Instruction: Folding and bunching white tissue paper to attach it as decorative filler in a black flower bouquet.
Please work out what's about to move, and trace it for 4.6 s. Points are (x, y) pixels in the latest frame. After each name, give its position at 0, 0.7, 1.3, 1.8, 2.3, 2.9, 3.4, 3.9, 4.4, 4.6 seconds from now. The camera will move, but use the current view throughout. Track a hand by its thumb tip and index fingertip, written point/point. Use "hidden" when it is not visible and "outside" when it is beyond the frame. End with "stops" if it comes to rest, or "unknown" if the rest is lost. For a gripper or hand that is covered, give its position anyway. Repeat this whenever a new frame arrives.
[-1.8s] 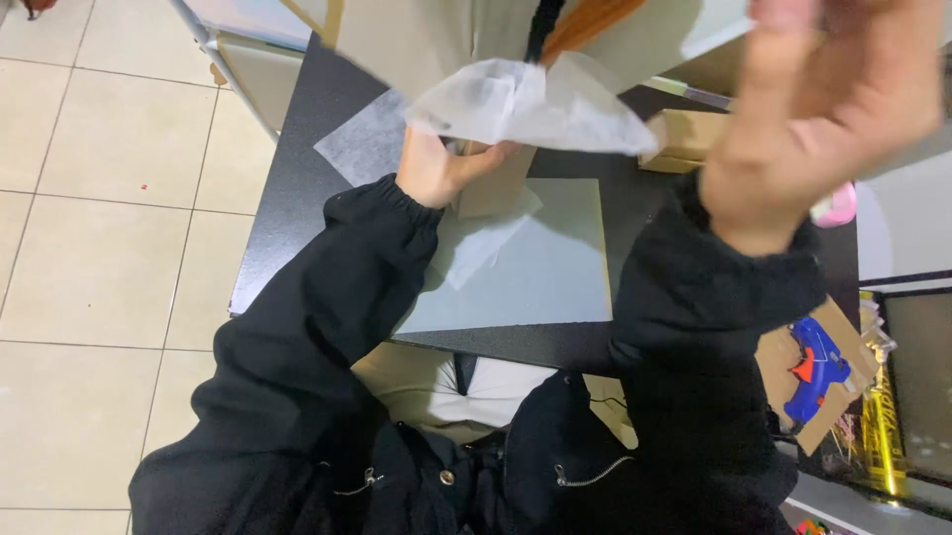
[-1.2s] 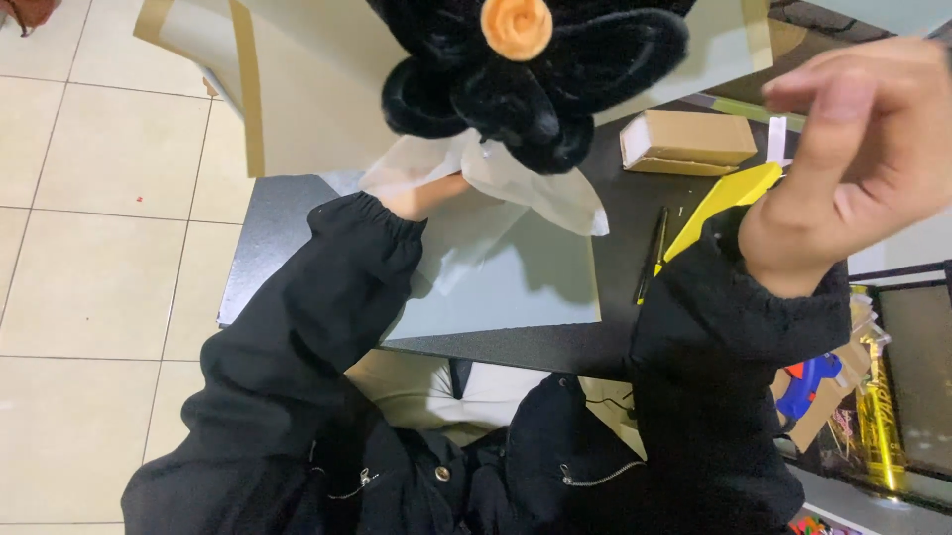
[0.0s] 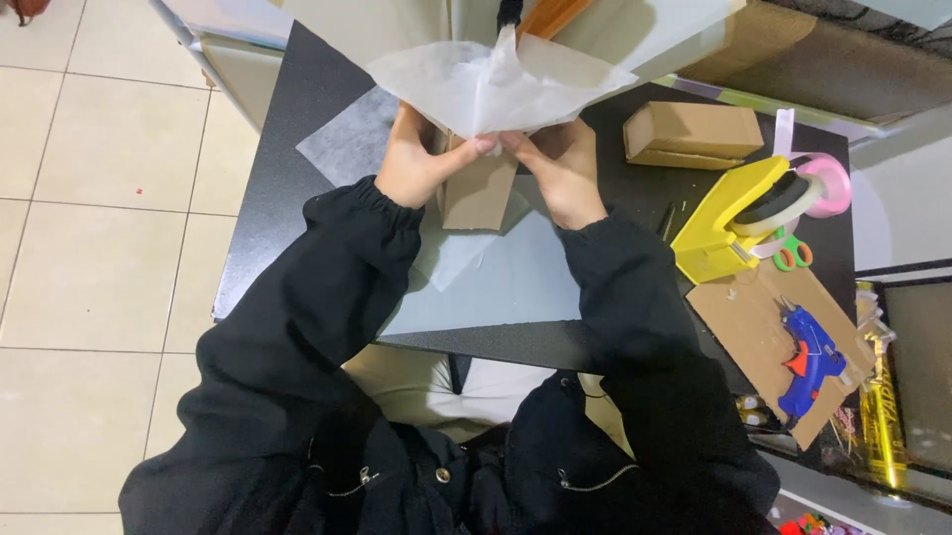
black flower bouquet with paper wrap and cardboard base: (483, 45) (490, 44) (489, 44) (492, 47) (489, 46) (491, 42) (498, 37) (496, 53) (484, 164) (491, 174)
folded white tissue paper: (498, 86) (506, 87) (500, 92) (506, 103) (497, 94) (497, 92) (523, 101) (634, 136) (800, 324) (692, 337)
left hand: (488, 140)/(450, 77) (487, 141)/(461, 73) (486, 141)/(458, 78) (492, 153)/(461, 82) (491, 139)/(466, 79) (488, 136)/(457, 72) (498, 147)/(472, 77) (490, 116)/(459, 48) (475, 222)/(449, 212) (487, 252)/(446, 225)
right hand: (506, 133)/(512, 109) (508, 137)/(521, 108) (506, 160)/(531, 103) (500, 155)/(521, 113) (503, 164)/(526, 100) (506, 157)/(521, 107) (547, 132)/(558, 121) (666, 130)/(665, 94) (829, 273)/(759, 240) (696, 269)/(695, 253)

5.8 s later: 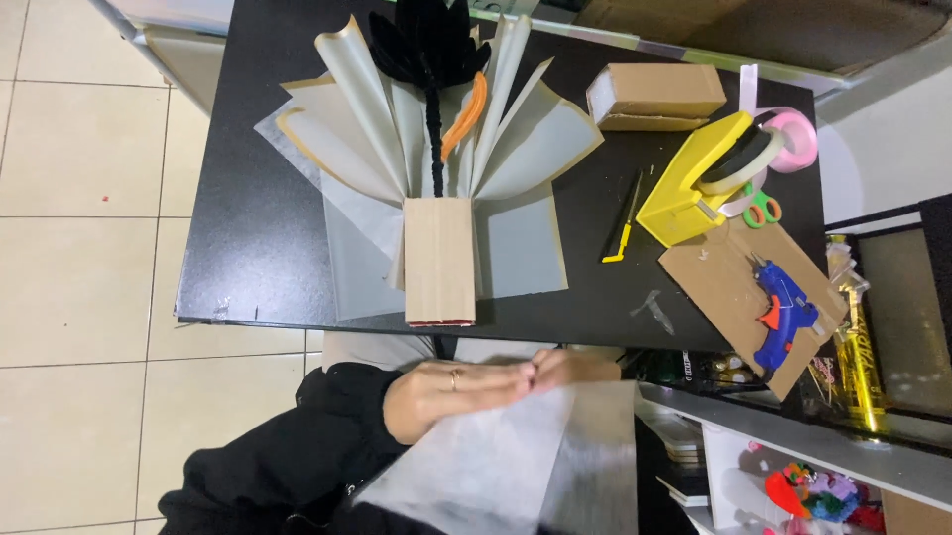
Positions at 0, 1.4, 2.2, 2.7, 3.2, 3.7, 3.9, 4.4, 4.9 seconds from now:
folded white tissue paper: (521, 461) (200, 315) (152, 273) (172, 273) (182, 272) (202, 260) (199, 248) (316, 206) (316, 206)
left hand: (497, 413)/(523, 389) (224, 355)/(280, 366) (191, 339)/(217, 324) (206, 337)/(217, 303) (216, 339)/(225, 305) (223, 324)/(247, 313) (238, 290)/(261, 300) (286, 394)/(270, 413) (353, 193)/(365, 166)
right hand: (549, 397)/(539, 398) (433, 322)/(439, 269) (441, 317)/(446, 269) (439, 318)/(446, 265) (434, 319)/(445, 264) (541, 244)/(549, 208) (556, 156)/(546, 140) (534, 136)/(525, 133) (524, 155)/(513, 163)

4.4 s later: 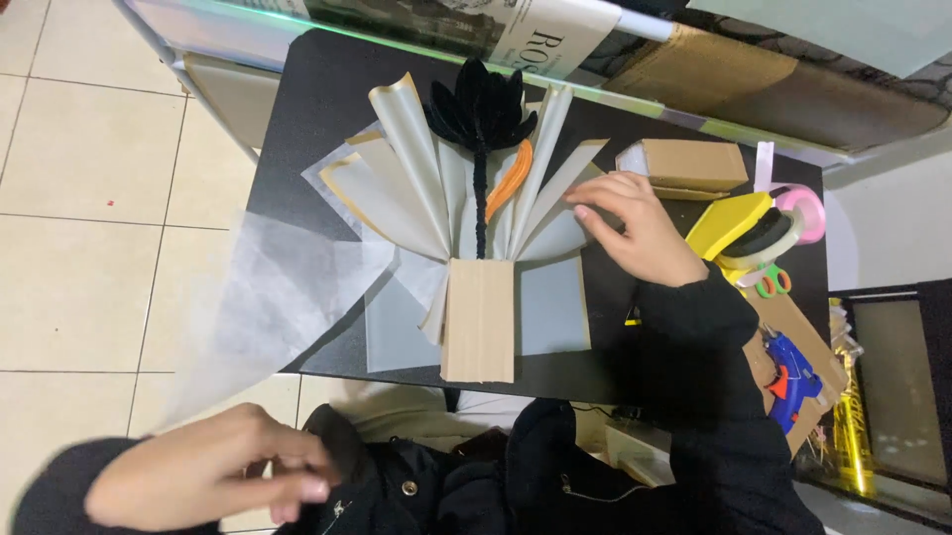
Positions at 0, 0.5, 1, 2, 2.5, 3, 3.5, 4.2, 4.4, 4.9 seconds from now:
black flower bouquet with paper wrap and cardboard base: (480, 223) (479, 220) (486, 198) (485, 207) (488, 204) (489, 198) (492, 186) (490, 196) (491, 202) (491, 205)
left hand: (331, 466)/(311, 483) (391, 249)/(403, 222) (411, 209)/(422, 196) (401, 205)/(407, 202) (406, 210)/(415, 195) (413, 215)/(422, 199) (425, 206)/(434, 191) (455, 216)/(444, 199) (464, 225)/(450, 207) (398, 157)/(391, 153)
right hand: (575, 212)/(564, 205) (560, 225)/(547, 229) (541, 191)/(546, 195) (557, 184)/(561, 206) (548, 188)/(558, 209) (550, 185)/(554, 206) (542, 182)/(546, 194) (514, 207)/(538, 226) (510, 217)/(535, 231) (601, 175)/(581, 181)

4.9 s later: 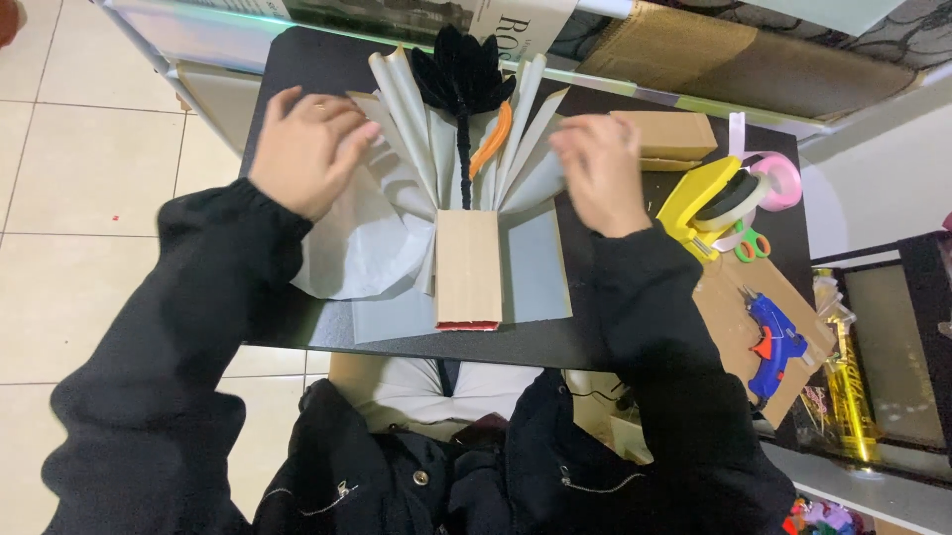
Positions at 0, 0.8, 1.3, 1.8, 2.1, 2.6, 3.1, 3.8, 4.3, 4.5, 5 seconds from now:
folded white tissue paper: (351, 250) (351, 250) (351, 250) (351, 250) (351, 250) (351, 250) (351, 250) (351, 250) (351, 250) (351, 250) (315, 238)
left hand: (371, 129)/(369, 132) (517, 333)/(494, 312) (512, 337)/(492, 318) (371, 239)/(375, 210) (378, 208)/(402, 195) (401, 151)/(397, 164) (404, 133)/(396, 168) (404, 132)/(407, 54) (321, 25)/(307, 2) (283, 149)/(274, 119) (333, 253)/(341, 243)
right hand: (564, 139)/(551, 150) (545, 123)/(525, 71) (528, 53)/(533, 21) (611, 107)/(600, 96) (480, 306)/(464, 267) (448, 356)/(434, 301) (453, 350)/(442, 303) (471, 331)/(465, 298) (486, 332)/(479, 297) (525, 341)/(522, 304) (546, 348)/(543, 327)

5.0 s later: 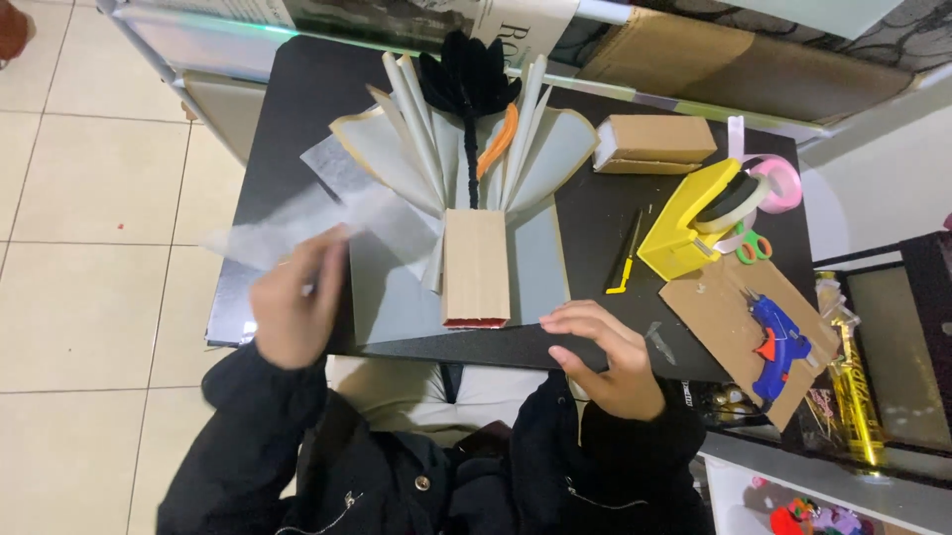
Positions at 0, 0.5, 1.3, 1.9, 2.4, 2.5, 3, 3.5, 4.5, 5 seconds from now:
folded white tissue paper: (320, 235) (449, 258) (531, 227) (537, 229) (519, 228) (527, 235) (504, 205) (520, 246) (522, 267) (534, 245)
left hand: (337, 251)/(345, 242) (350, 279)/(350, 231) (490, 267)/(495, 272) (536, 269)/(503, 245) (543, 294)/(507, 253) (536, 295)/(507, 259) (496, 272)/(494, 257) (449, 289)/(472, 249) (520, 305)/(492, 258) (528, 289)/(503, 252)
right hand: (549, 346)/(546, 325) (477, 373)/(518, 273) (633, 337)/(570, 261) (540, 288)/(561, 252) (539, 282)/(542, 269) (545, 283)/(546, 269) (567, 277)/(576, 256) (535, 289)/(551, 269) (534, 300)/(540, 277) (531, 284)/(553, 249)

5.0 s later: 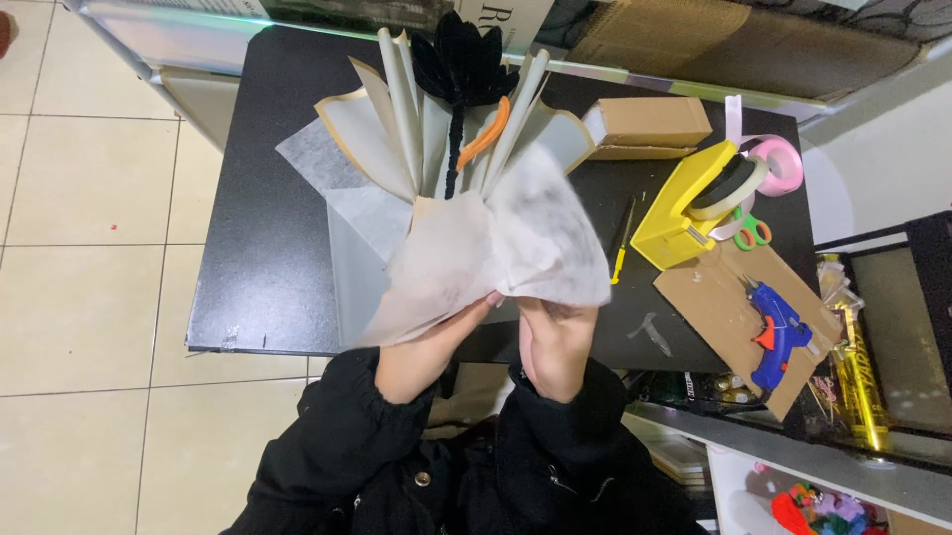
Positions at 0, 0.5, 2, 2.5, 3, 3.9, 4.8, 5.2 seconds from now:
folded white tissue paper: (498, 250) (506, 295) (518, 274) (521, 299) (517, 316) (546, 328) (511, 298) (512, 283)
left hand: (506, 291)/(480, 252) (484, 320)/(475, 296) (496, 311)/(493, 309) (486, 306)/(479, 291) (478, 314)/(481, 293) (481, 334)/(489, 321) (478, 341)/(483, 335) (469, 322)/(466, 323)
right hand: (511, 284)/(532, 248) (536, 314)/(541, 298) (505, 302)/(520, 266) (494, 309)/(507, 283) (478, 342)/(504, 319) (674, 261)/(709, 243) (481, 336)/(491, 300) (508, 333)/(522, 289)

